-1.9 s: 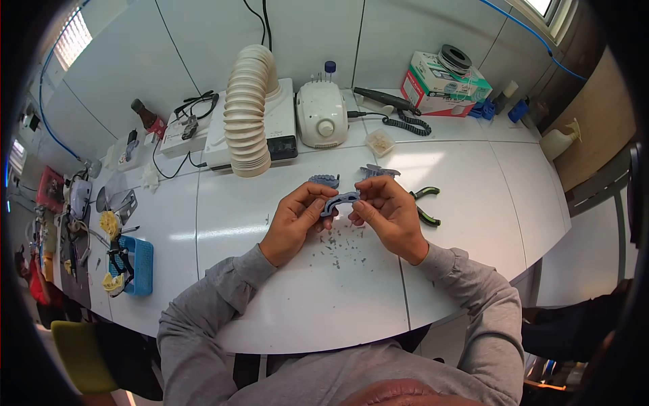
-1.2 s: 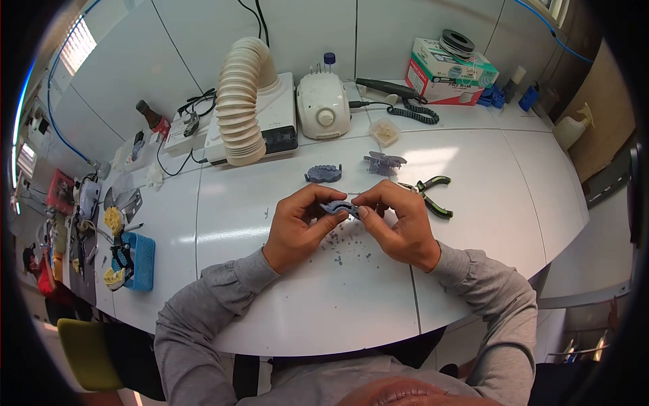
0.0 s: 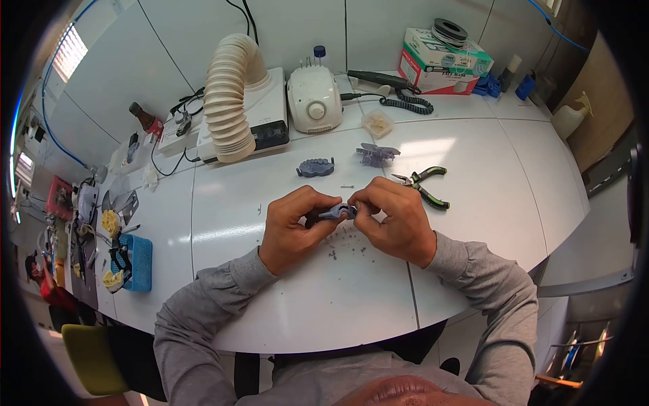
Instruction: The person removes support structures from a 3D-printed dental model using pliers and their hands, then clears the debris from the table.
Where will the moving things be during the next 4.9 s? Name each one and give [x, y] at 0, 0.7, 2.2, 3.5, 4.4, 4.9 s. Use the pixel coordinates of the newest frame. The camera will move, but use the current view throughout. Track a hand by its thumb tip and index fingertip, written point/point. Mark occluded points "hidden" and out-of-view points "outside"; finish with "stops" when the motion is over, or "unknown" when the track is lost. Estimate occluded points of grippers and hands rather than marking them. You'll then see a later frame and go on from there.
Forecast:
narrow blue-gray dental arch model: [340, 211] [333, 204] [329, 195] [355, 179] [366, 182] [369, 185]
wide blue-gray dental arch model: [315, 167] [315, 167] [315, 167] [316, 167] [324, 173] [326, 178]
left hand: [337, 220]/[338, 204] [329, 215]/[337, 196] [328, 208]/[329, 181] [290, 174]/[294, 160] [304, 176]/[310, 165] [311, 187]/[313, 170]
right hand: [359, 210]/[358, 205] [352, 219]/[347, 193] [351, 211]/[332, 184] [377, 183]/[376, 173] [391, 176]/[387, 162] [390, 176]/[386, 170]

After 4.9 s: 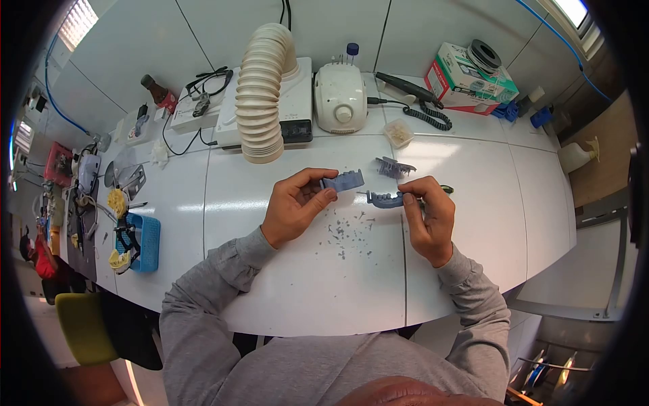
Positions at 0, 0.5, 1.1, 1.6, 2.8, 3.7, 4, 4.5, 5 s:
narrow blue-gray dental arch model: [386, 201] [405, 222] [406, 218] [400, 223] hidden hidden [434, 198] [427, 183] [404, 203]
wide blue-gray dental arch model: [344, 182] [346, 194] [366, 198] [356, 208] [349, 216] [352, 221] [344, 189] [336, 182] [329, 182]
left hand: [333, 194]/[335, 176] [343, 207]/[340, 184] [347, 221]/[350, 176] [346, 226]/[352, 200] [347, 232]/[348, 207] [350, 235]/[353, 212] [339, 206]/[341, 185] [333, 198]/[336, 174] [320, 193]/[324, 165]
right hand: [406, 196]/[404, 190] [381, 216]/[384, 194] [382, 210]/[383, 190] [373, 221]/[375, 199] [369, 216]/[368, 208] [372, 220]/[376, 217] [425, 199]/[419, 186] [411, 195]/[433, 157] [393, 204]/[399, 192]

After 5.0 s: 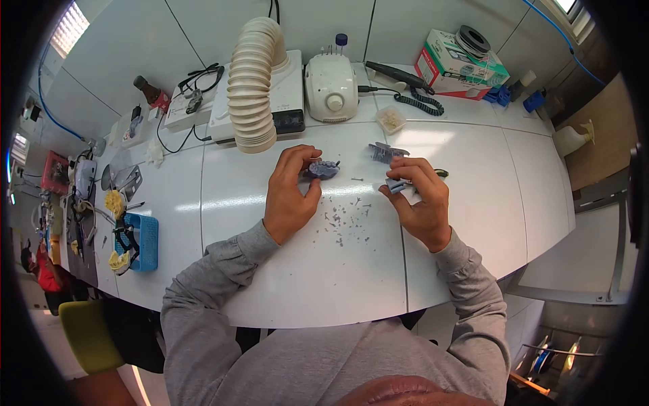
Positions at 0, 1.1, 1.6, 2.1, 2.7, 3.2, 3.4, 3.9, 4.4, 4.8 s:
narrow blue-gray dental arch model: [399, 186] [321, 160] stops
spiky blue-gray 3D-print support structure: [387, 153] [387, 153] [390, 151] [356, 182] [358, 186] [357, 188] [355, 185] [350, 186] stops
left hand: [314, 181]/[317, 153] [313, 177]/[305, 154] [339, 208]/[356, 196] [345, 210]/[341, 176] [344, 213]/[348, 174] [347, 226]/[351, 180] [343, 220]/[347, 174] [328, 208]/[344, 172] [336, 206]/[342, 170] [346, 217]/[343, 167]
right hand: [388, 188]/[393, 175] [375, 142]/[365, 129] [397, 160]/[396, 137] [368, 201]/[369, 178] [374, 191]/[375, 187] [373, 191]/[372, 188] [373, 195]/[371, 187] [368, 203]/[368, 193] [361, 213]/[369, 202] [362, 210]/[370, 205]

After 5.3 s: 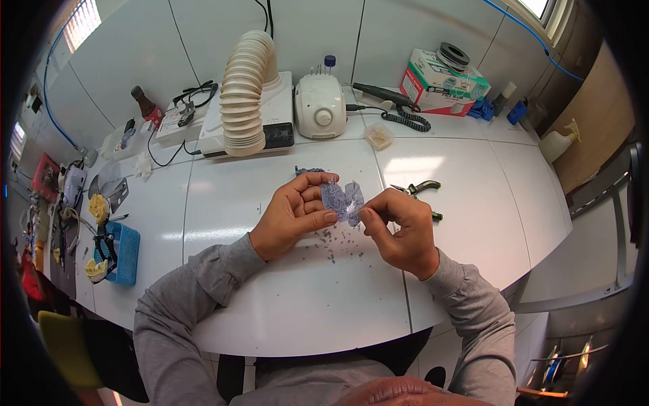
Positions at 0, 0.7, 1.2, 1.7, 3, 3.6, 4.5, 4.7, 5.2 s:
left hand: [335, 216]/[336, 179] [343, 234]/[339, 182] [343, 234]/[338, 187] [343, 236]/[338, 189] [334, 217]/[331, 185] [343, 230]/[337, 187] [320, 201]/[330, 185] [317, 201]/[330, 190] [330, 207]/[331, 185]
right hand: [363, 214]/[367, 213] [365, 215]/[364, 202] [363, 218]/[362, 200] [363, 219]/[361, 201] [365, 213]/[364, 206] [363, 214]/[364, 206] [367, 217]/[365, 210] [362, 220]/[360, 209] [355, 216]/[346, 214]

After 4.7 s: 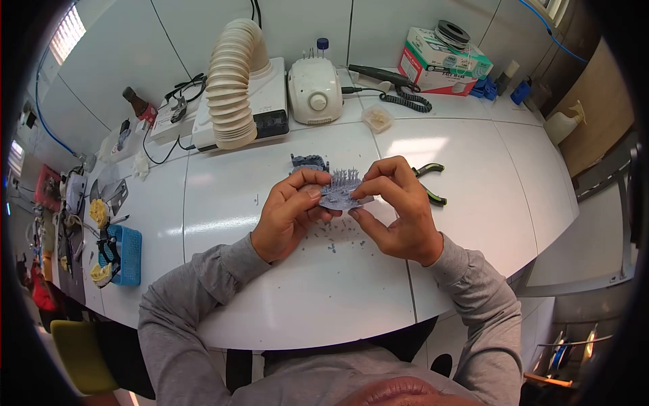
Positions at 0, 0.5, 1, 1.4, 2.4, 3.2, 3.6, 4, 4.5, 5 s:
spiky blue-gray 3D-print support structure: [344, 192] [347, 188] [351, 193] [352, 197] [351, 200] [383, 156] [386, 148] stops
left hand: [313, 190]/[326, 177] [327, 196]/[327, 173] [329, 194]/[332, 198] [334, 201]/[336, 212] [336, 208]/[341, 207] [350, 283]/[374, 276] [362, 365]/[384, 359] [353, 359]/[349, 361] [360, 349]/[372, 348] [359, 349]/[370, 350]
right hand: [361, 209]/[358, 197] [353, 204]/[344, 202] [365, 196]/[348, 203] [368, 197]/[349, 203] [359, 205]/[347, 206] [399, 151]/[401, 132] [417, 158]/[405, 131] [409, 157]/[395, 142] [346, 167]/[332, 148] [309, 186]/[308, 153]

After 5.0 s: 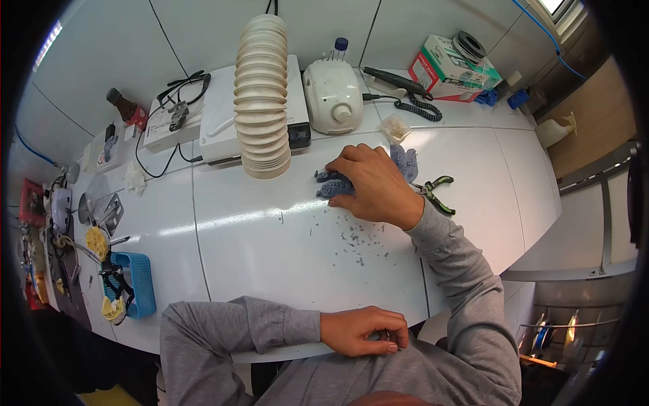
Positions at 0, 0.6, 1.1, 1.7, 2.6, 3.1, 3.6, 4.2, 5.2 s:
narrow blue-gray dental arch model: [328, 176] [463, 147] [466, 158] stops
wide blue-gray dental arch model: [334, 189] [458, 150] [460, 161] stops
green and black pliers: [433, 192] [433, 192] [433, 192] [485, 218] [483, 224] stops
small gray resin debris: [357, 238] [357, 238] [357, 238] [357, 238] [383, 237] [402, 242] [393, 244] [393, 244] [376, 247]
left hand: [394, 349]/[400, 347] [394, 351]/[400, 350] [396, 349]/[402, 347] [317, 227]/[274, 178] [400, 203]/[391, 168] [409, 230]/[430, 212] [373, 221]/[415, 205] [363, 183]/[378, 172] [353, 175]/[361, 145]
right hand: [336, 203]/[334, 169] [454, 156]/[466, 146] [433, 202]/[437, 172] [484, 224]/[490, 208] [483, 229]/[490, 214] [485, 228]/[494, 215] [419, 258]/[445, 224] [437, 228]/[457, 194] [391, 255]/[388, 249]

